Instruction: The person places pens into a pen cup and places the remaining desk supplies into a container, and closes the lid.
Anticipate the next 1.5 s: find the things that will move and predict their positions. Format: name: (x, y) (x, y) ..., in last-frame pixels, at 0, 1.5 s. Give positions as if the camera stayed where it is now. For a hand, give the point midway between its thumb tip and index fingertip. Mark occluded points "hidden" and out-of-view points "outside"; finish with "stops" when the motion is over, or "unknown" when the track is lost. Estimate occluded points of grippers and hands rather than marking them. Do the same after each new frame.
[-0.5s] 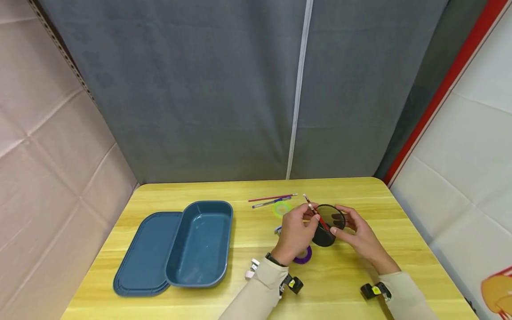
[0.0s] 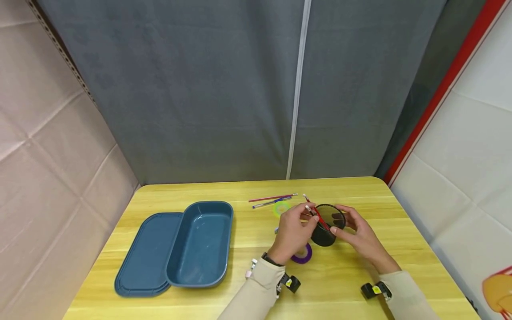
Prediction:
left hand: (318, 212) (289, 191)

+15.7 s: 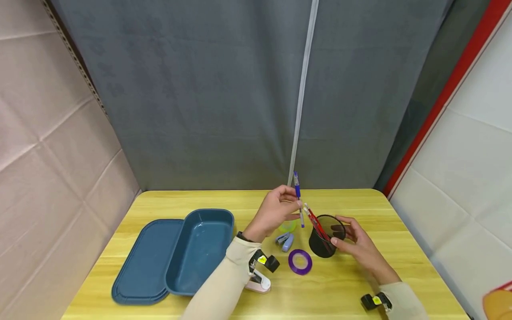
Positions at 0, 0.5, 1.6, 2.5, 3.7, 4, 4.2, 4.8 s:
blue pen: (299, 199) (312, 206) (322, 228) (341, 230) stops
left hand: (302, 201) (316, 207) (322, 217) (317, 217) (260, 219) (234, 219) (217, 221) (177, 234)
right hand: (336, 228) (336, 229) (336, 229) (336, 228) (347, 218) (329, 228) (315, 234) (300, 252)

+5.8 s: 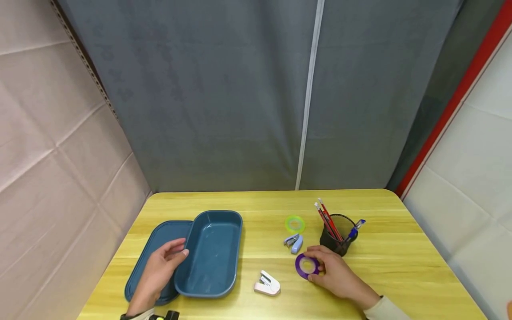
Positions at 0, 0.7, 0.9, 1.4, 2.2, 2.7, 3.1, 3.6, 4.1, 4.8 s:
purple tape roll: (307, 266) (307, 268) (307, 269) (304, 266) (283, 253) (263, 243) (245, 244) (219, 245) (213, 248) (213, 253)
right hand: (306, 269) (304, 271) (304, 271) (303, 268) (283, 253) (262, 243) (243, 242) (217, 245) (209, 247) (208, 249)

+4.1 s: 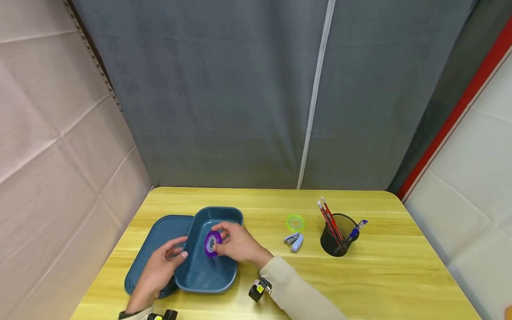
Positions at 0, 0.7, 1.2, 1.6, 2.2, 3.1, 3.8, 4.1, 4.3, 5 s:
white stapler: (266, 281) (266, 281) (266, 281) (266, 281) (266, 281) (266, 280) (266, 279) (267, 279) (267, 279) (266, 269)
right hand: (210, 243) (209, 245) (217, 241) (228, 240) (248, 253) (260, 277) (259, 283) (260, 282) (260, 281) (259, 270)

